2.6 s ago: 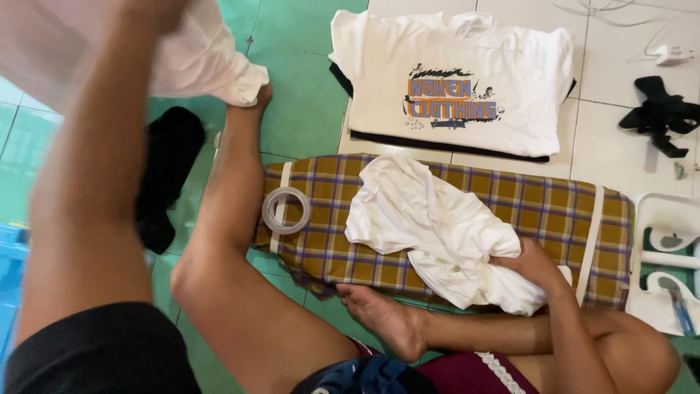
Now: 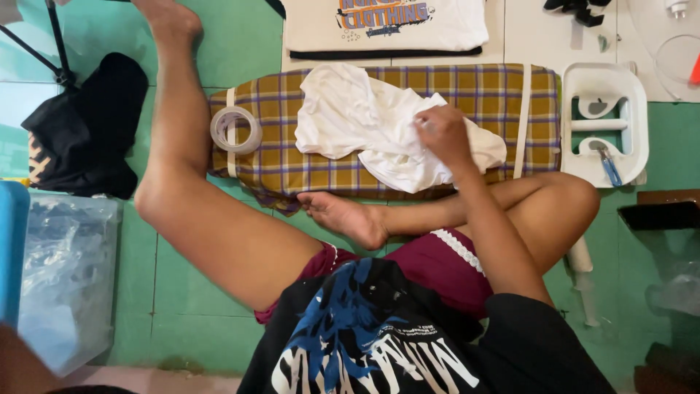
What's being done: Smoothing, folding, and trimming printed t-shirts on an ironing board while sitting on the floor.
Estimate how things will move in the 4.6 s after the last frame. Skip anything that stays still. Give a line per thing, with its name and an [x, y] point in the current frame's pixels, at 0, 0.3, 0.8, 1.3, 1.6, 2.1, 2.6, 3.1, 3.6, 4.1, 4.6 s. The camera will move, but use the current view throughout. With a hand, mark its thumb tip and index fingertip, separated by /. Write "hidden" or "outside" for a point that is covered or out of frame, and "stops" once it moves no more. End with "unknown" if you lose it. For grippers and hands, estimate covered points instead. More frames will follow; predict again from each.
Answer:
white printed t-shirt: [388, 126] [389, 128] [375, 148] [378, 147] [383, 123] [378, 100] [379, 113] [382, 114] [383, 121] [386, 107] [419, 110]
left hand: outside [233, 56]/[273, 78] [366, 154]/[354, 129] [328, 149]/[328, 130] [302, 96]/[294, 90] [283, 45]/[251, 3] [369, 132]/[355, 139] [276, 107]/[275, 102] [315, 172]/[309, 164] [268, 91]/[248, 52] [227, 59]/[217, 42]
right hand: [412, 124]/[414, 118] [385, 129]/[389, 125] [390, 114]/[375, 95] [418, 86]/[403, 80] [448, 129]/[448, 78] [473, 49]/[499, 2] [417, 139]/[429, 142] [494, 106]/[499, 100] [468, 160]/[478, 146] [551, 99]/[569, 64] [640, 58]/[649, 47]

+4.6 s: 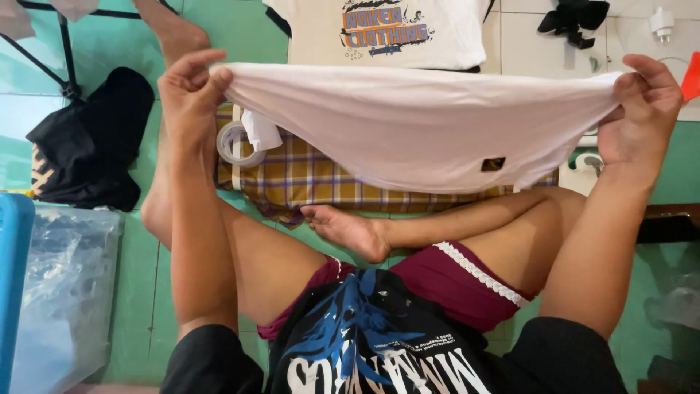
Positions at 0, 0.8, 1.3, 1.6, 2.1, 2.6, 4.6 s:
white printed t-shirt: [416, 120] [395, 38] [385, 120] [387, 131] [383, 135] [385, 130] [413, 75]
left hand: [233, 70]/[223, 55] [207, 49]/[200, 55] [273, 176]/[271, 180] [280, 198]/[282, 198] [299, 127]/[280, 138] [303, 158]/[272, 124] [239, 100]/[244, 97]
right hand: [622, 75]/[630, 64] [632, 26]/[642, 22] [527, 172]/[521, 168] [517, 185]/[515, 188] [475, 113]/[487, 113] [474, 143]/[483, 146] [594, 86]/[602, 82]

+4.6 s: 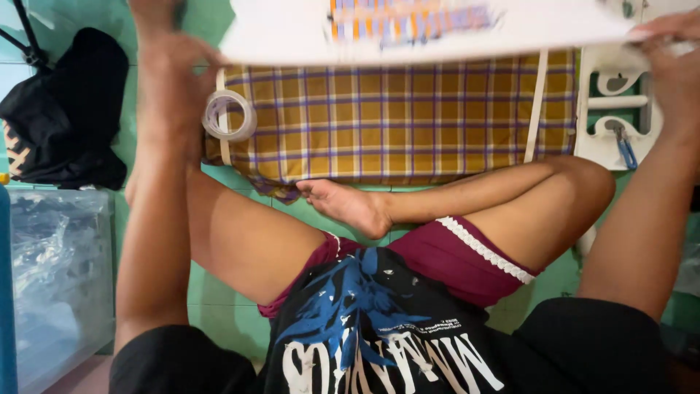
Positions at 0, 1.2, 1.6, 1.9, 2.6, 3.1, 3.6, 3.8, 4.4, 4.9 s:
white printed t-shirt: [416, 24] [392, 104] stops
blue thread snips: [625, 148] [625, 148] [625, 148] [625, 148] [619, 135] [601, 144] hidden hidden hidden [599, 146]
left hand: [215, 60]/[220, 56] [379, 113]/[365, 72] [373, 127]/[351, 78] [335, 147]/[325, 96] [332, 151]/[320, 99] stops
right hand: [627, 33]/[637, 28] [420, 84]/[420, 78] [423, 80]/[421, 80] [555, 70]/[543, 69] [613, 149]/[619, 139] [589, 144]/[620, 133] [578, 126]/[573, 117] [582, 121]/[580, 113] [570, 118]/[576, 116] [620, 137]/[627, 124]

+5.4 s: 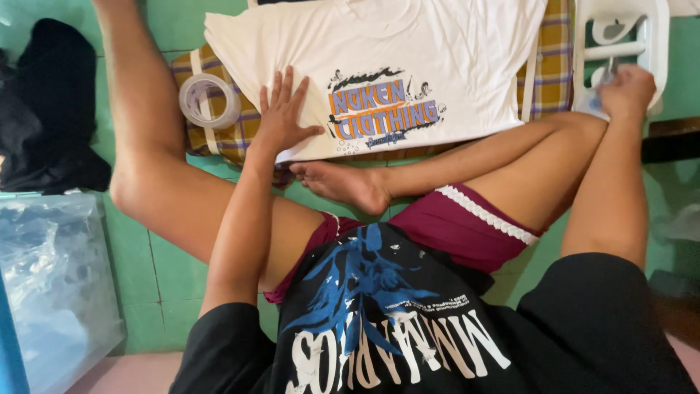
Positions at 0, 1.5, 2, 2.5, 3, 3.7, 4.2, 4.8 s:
blue thread snips: [604, 85] [484, 61] [570, 38] [513, 66] [414, 97] [418, 101] [564, 37] [555, 63]
left hand: [324, 130]/[306, 77] [463, 92]/[468, 82] [353, 85]/[343, 89] [350, 108]/[353, 96] [376, 121]/[378, 106] [382, 122]/[380, 116] [223, 55]/[232, 50] [191, 62]/[205, 53]
right hand: [603, 87]/[613, 87] [470, 65]/[478, 61] [555, 54]/[562, 54] [471, 72]/[485, 62] [379, 113]/[411, 116] [385, 115]/[415, 119] [534, 44]/[559, 33] [542, 63]/[548, 63]

